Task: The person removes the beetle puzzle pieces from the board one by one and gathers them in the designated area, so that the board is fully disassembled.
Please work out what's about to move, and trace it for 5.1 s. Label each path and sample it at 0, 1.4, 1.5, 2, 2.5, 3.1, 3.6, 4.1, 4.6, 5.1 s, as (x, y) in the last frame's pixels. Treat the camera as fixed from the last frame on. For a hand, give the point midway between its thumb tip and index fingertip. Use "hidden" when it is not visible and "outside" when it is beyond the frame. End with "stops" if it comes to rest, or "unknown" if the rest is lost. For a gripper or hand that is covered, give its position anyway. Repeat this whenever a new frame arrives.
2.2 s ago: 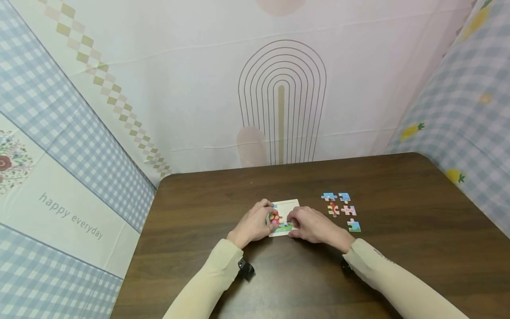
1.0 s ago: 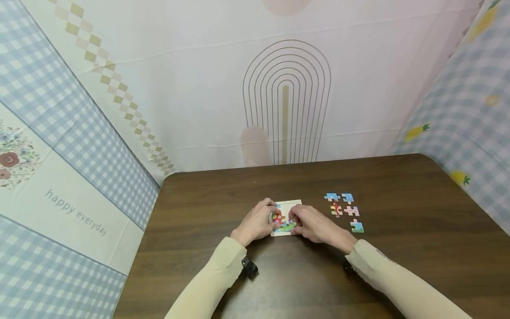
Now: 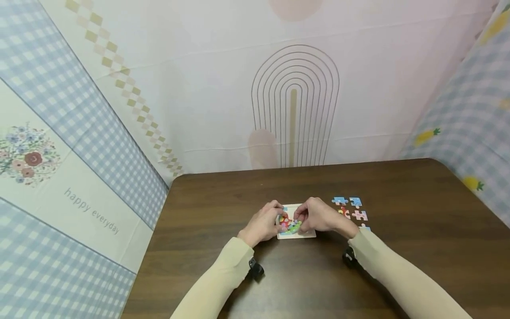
green grass puzzle piece: (294, 226) (345, 231) (346, 232) (347, 231) (344, 231) (347, 231) stops
left hand: (289, 222) (288, 223) (287, 223) (288, 223) (288, 223) (282, 216) (282, 219) (280, 216) stops
right hand: (299, 227) (349, 234) (350, 234) (351, 233) (345, 229) (304, 219) (288, 216) (287, 217) (288, 215) (288, 212)

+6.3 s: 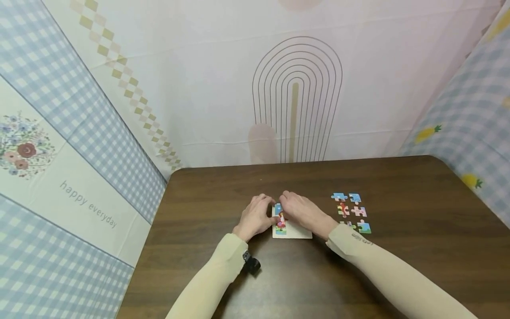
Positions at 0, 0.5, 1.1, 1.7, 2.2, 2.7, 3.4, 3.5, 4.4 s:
blue corner puzzle piece with orange tab: (278, 208) (278, 186) (283, 169) (283, 170) (310, 180) (319, 197) stops
right hand: (287, 205) (285, 202) (295, 181) (288, 174) (315, 183) (321, 196) (324, 198) (325, 193) (289, 221)

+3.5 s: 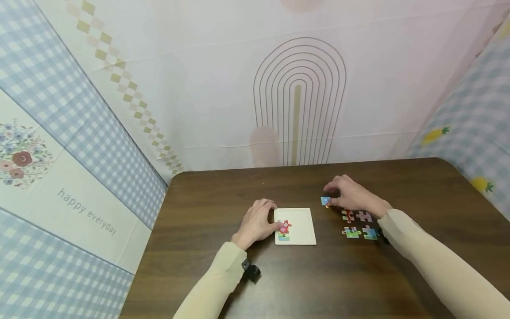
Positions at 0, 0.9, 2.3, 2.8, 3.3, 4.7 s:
right hand: (328, 196) (292, 225) stops

